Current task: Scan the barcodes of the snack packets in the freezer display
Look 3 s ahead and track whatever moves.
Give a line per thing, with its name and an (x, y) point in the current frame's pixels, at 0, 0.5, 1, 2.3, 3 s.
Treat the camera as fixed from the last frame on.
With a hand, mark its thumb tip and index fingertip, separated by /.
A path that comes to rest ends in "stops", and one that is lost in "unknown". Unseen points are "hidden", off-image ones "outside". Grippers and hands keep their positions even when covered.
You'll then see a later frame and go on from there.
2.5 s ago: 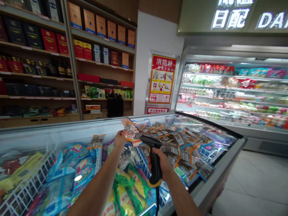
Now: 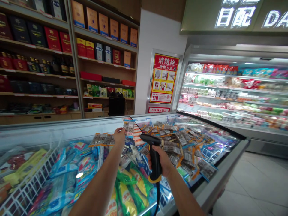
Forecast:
black and yellow barcode scanner: (154, 157) (154, 157) (156, 155) (163, 151) (159, 155)
blue-edged snack packet: (129, 128) (125, 129) (122, 130) (101, 138) (101, 138)
blue-edged snack packet: hidden hidden hidden (149, 150) (133, 128)
right hand: (153, 145)/(149, 150) (152, 145)/(148, 150) (155, 143)/(152, 148) (163, 142)/(160, 146) (158, 144)/(154, 148)

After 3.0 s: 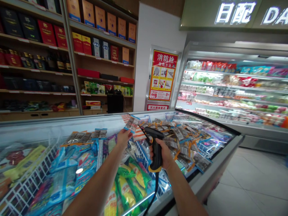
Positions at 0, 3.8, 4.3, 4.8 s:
black and yellow barcode scanner: (156, 149) (160, 151) (158, 150) (164, 147)
blue-edged snack packet: (132, 124) (110, 131) stops
blue-edged snack packet: hidden (144, 132) (143, 130) (136, 128)
left hand: (131, 130)/(129, 130) (140, 135)/(140, 130) (139, 134)/(139, 130) (130, 132)/(130, 129)
right hand: (156, 139)/(152, 142) (160, 140)/(156, 145) (158, 139)/(155, 144) (164, 138)/(162, 142)

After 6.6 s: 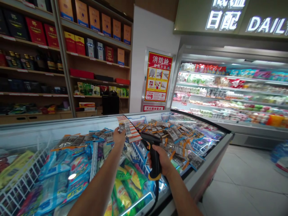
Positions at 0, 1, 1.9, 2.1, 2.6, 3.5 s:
black and yellow barcode scanner: (154, 156) (165, 149) (156, 155) (156, 156) (159, 153) (163, 148)
clear packet of brown snacks: (125, 127) (102, 136) (102, 136) (102, 136) (102, 136) hidden
blue-edged snack packet: hidden (153, 149) (133, 131) (130, 131) (118, 127) hidden
left hand: (124, 130)/(120, 127) (153, 153)/(153, 147) (130, 131)/(128, 131) (128, 130)/(126, 130) (115, 131)/(114, 130) (148, 143)/(147, 145)
right hand: (153, 144)/(149, 148) (167, 141)/(163, 146) (156, 143)/(152, 149) (155, 144)/(150, 148) (159, 142)/(155, 145) (163, 140)/(159, 142)

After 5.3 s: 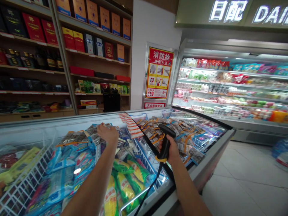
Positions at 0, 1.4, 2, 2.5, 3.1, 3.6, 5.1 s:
black and yellow barcode scanner: (165, 143) (158, 147) (157, 148) (160, 146) (158, 147) (159, 146) (169, 142)
orange-edged snack packet: hidden (140, 126) (134, 123) (110, 126) (113, 129) (113, 129) hidden
orange-edged snack packet: hidden hidden hidden hidden (147, 122) (140, 125) (105, 130)
right hand: (166, 135)/(163, 137) (159, 137)/(155, 141) (157, 138)/(154, 143) (160, 136)/(157, 142) (159, 136)/(156, 141) (161, 136)/(156, 140) (171, 135)/(169, 137)

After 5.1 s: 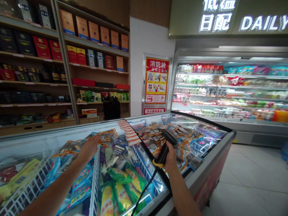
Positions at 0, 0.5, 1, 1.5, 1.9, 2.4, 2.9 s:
black and yellow barcode scanner: (164, 149) (162, 150) (160, 151) (160, 151) (155, 154) (159, 151) (171, 155)
orange-edged snack packet: (103, 139) (109, 139) (109, 139) (109, 139) (109, 139) hidden hidden
orange-edged snack packet: hidden (154, 128) (154, 127) (154, 127) (142, 128) (126, 131) (107, 134)
left hand: (96, 143)/(102, 138) (152, 127)/(149, 128) unknown
right hand: (166, 141)/(164, 143) (164, 142)/(162, 145) (163, 142)/(160, 145) (162, 142)/(158, 145) (156, 144)/(152, 150) (161, 143)/(158, 147) (173, 146)/(171, 151)

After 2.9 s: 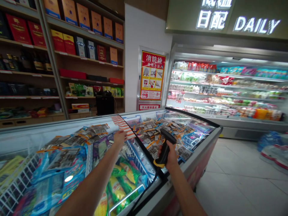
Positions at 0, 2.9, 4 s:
black and yellow barcode scanner: (164, 148) (154, 150) (152, 152)
orange-edged snack packet: hidden (140, 131) (100, 131)
left hand: (133, 133)/(131, 132) (135, 132)/(135, 130) (94, 135)/(93, 134)
right hand: (166, 140)/(164, 145) (155, 141)/(152, 147) (153, 141)/(150, 147)

